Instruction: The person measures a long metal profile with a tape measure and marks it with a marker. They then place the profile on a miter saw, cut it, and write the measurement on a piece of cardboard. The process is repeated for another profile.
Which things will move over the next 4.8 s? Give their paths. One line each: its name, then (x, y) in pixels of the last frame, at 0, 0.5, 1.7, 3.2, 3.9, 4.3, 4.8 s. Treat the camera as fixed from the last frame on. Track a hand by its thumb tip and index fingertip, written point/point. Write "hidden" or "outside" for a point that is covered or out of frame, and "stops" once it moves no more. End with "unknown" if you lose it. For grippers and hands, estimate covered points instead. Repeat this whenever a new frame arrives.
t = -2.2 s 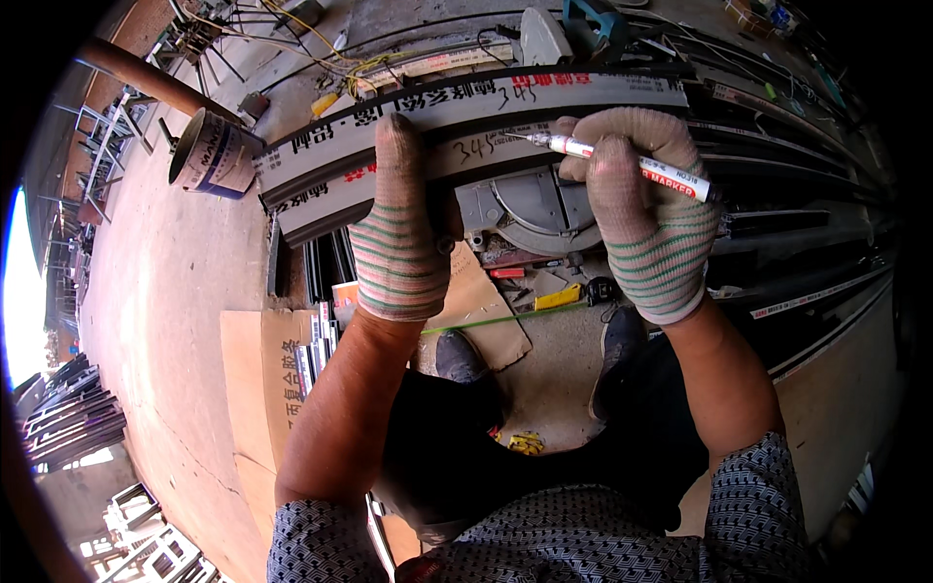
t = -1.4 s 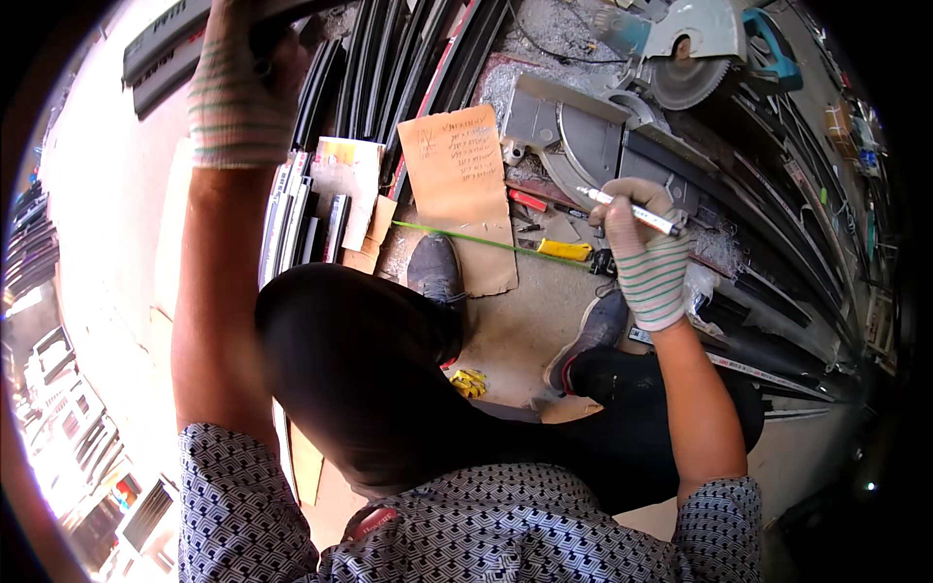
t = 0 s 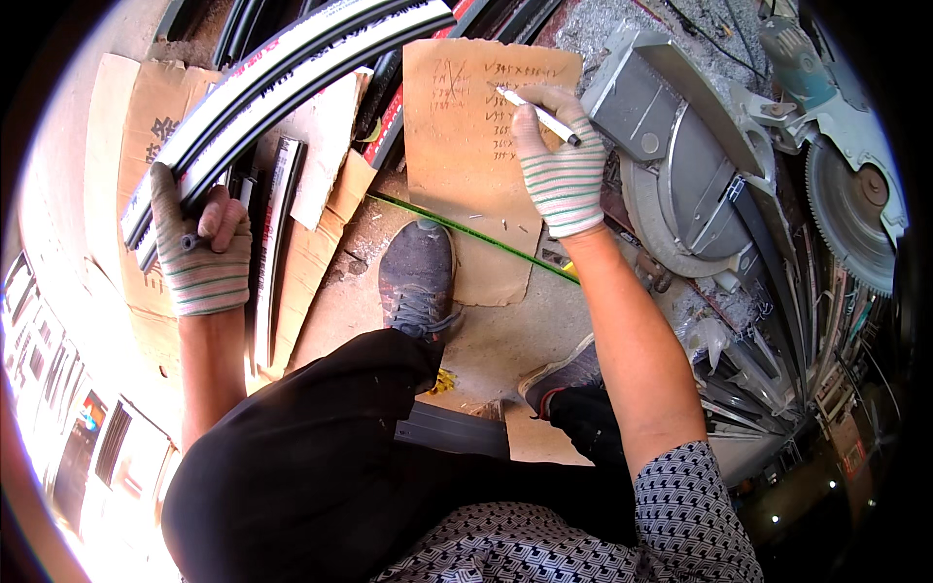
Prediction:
white marker pen: (539, 117) (546, 116) (605, 298) (518, 283) (559, 261) (509, 283) (464, 319)
pair of short metal profiles with white printed film: (265, 85) (277, 93) (186, 216) (180, 229) stops
small black marker cap: (189, 242) (203, 244) hidden hidden (377, 298) (383, 284) (398, 288)
left hand: (162, 165)/(184, 167) (173, 169)/(198, 173) (171, 292)/(193, 276) (439, 245)/(439, 284) (396, 204)/(410, 257) (395, 202)/(425, 234) (402, 202)/(428, 235)
right hand: (522, 110)/(523, 100) (527, 111)/(526, 100) (609, 289)/(596, 282) (508, 271)/(499, 268) (567, 246)/(545, 249) (506, 270)/(495, 264) (438, 313)/(445, 301)

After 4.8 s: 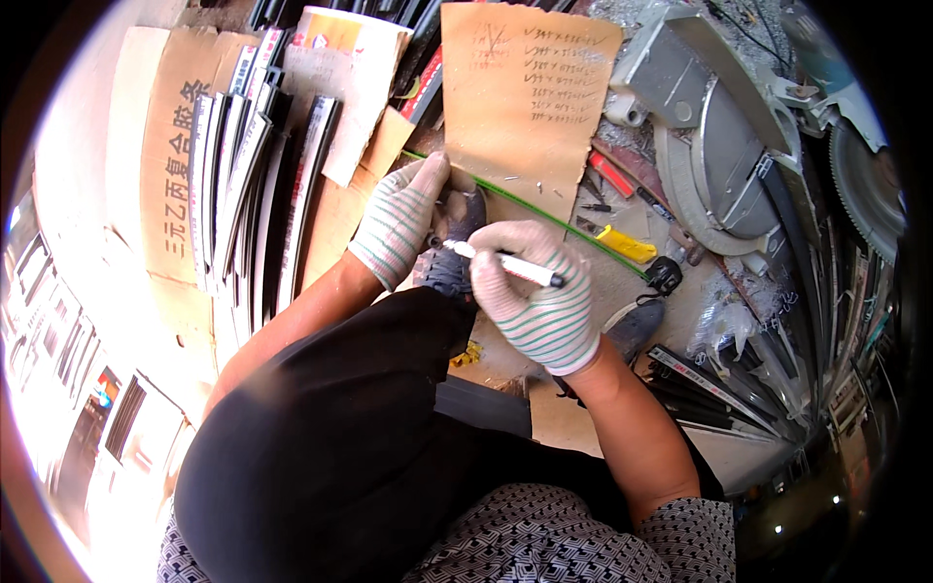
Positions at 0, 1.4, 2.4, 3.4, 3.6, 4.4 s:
white marker pen: (504, 264) (522, 235) (689, 308) (695, 294) (694, 292) (695, 281)
left hand: (441, 154)/(465, 189) (470, 174)/(495, 188) (464, 211)/(472, 226) stops
right hand: (478, 258)/(486, 244) (485, 224)/(471, 238) (694, 296)/(686, 302) (686, 283)/(683, 290) (685, 280)/(682, 287) (693, 264)/(686, 268)

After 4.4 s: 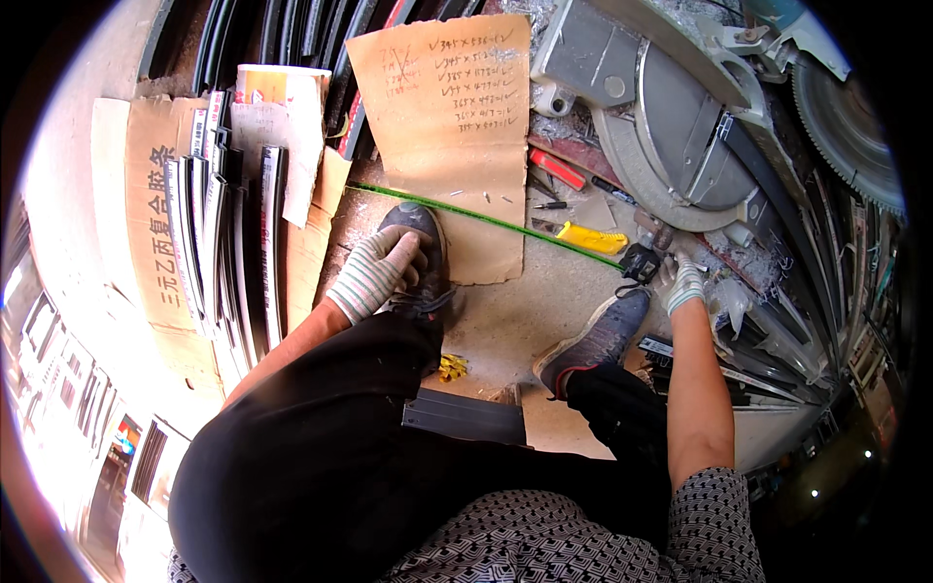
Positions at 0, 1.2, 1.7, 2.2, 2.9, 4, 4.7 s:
long dark gray metal profile: (780, 213) (787, 212) (788, 211) (787, 225) (721, 147) (648, 90) (646, 105)
left hand: (415, 235)/(428, 248) (401, 236)/(413, 245) (399, 237)/(412, 246) (403, 235)/(416, 246) (400, 197)/(415, 207) (424, 27)/(409, 0) (421, 36)/(403, 3)
right hand: (678, 245)/(672, 250) (788, 211)/(776, 217) (788, 208)/(780, 211) (788, 223)/(784, 221) (724, 148)/(715, 150) (657, 98)/(640, 103) (627, 158)/(618, 162)

